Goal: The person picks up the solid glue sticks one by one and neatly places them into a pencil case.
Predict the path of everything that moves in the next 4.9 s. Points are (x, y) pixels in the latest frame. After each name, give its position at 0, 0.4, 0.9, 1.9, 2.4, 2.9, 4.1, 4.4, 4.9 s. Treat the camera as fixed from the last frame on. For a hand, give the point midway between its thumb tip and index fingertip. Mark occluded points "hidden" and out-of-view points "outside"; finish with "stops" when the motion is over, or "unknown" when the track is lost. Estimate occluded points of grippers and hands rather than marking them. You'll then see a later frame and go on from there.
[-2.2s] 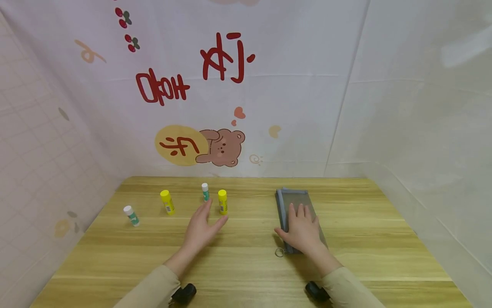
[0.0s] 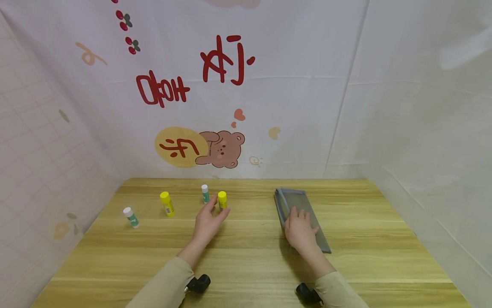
yellow glue stick: (223, 203) (223, 203) (223, 203) (242, 205) (259, 208) (271, 209) hidden hidden (288, 210)
left hand: (223, 203) (223, 202) (223, 202) (242, 200) (259, 203) (272, 204) (275, 207) (271, 207) (261, 209)

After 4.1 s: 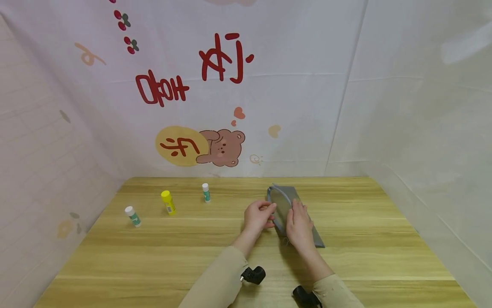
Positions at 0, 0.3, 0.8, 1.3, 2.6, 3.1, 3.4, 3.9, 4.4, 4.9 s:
left hand: (275, 205) (272, 205) (261, 207) (245, 206) (195, 198) (177, 195) (170, 195) (163, 193) stops

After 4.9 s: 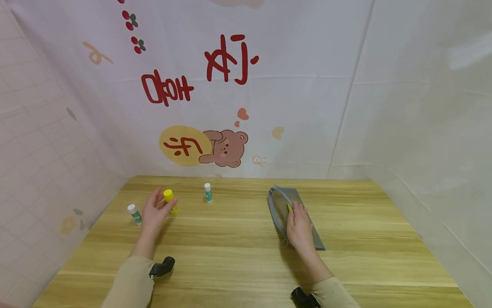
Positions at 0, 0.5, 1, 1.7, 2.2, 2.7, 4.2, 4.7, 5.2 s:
yellow glue stick: (171, 201) (170, 202) (170, 202) (174, 204) (185, 204) (197, 205) (232, 205) (243, 208) (253, 208)
left hand: (166, 193) (166, 197) (168, 200) (171, 200) (182, 199) (195, 200) (232, 200) (242, 202) (253, 202)

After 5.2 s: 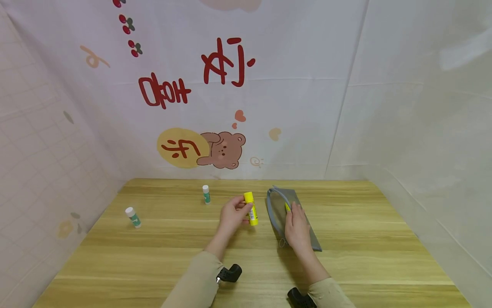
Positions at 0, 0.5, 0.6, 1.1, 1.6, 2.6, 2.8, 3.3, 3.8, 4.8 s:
yellow glue stick: (251, 209) (262, 209) (263, 209) (269, 210) (273, 213) (286, 210) stops
left hand: (251, 203) (262, 202) (264, 202) (269, 202) (274, 206) (274, 206) (273, 206) (266, 204) (258, 202) (236, 199)

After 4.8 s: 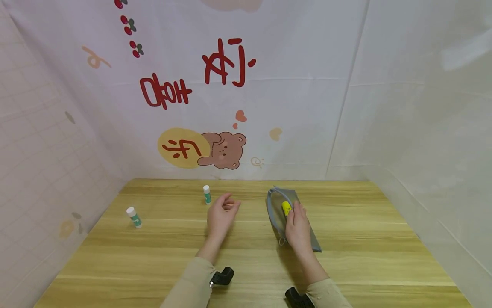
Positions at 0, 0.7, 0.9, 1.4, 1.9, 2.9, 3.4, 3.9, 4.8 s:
white and green glue stick: (207, 194) (207, 194) (207, 194) (207, 194) (207, 194) (207, 194) (207, 194) (210, 195) (226, 200)
left hand: (236, 199) (217, 200) (212, 199) (204, 199) (203, 193) (206, 192) (206, 191) (210, 193) (225, 197)

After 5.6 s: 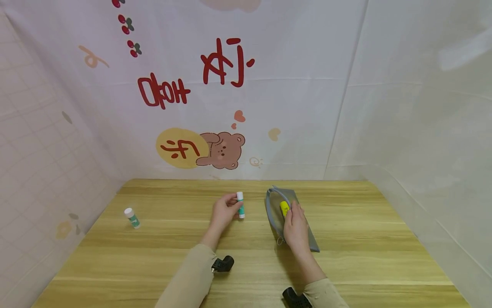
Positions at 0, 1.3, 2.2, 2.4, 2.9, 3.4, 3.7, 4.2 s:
white and green glue stick: (241, 204) (263, 209) (270, 211) (273, 211) (280, 215) stops
left hand: (241, 200) (265, 204) (272, 206) (272, 207) (270, 209) (267, 209) (262, 211) (251, 212)

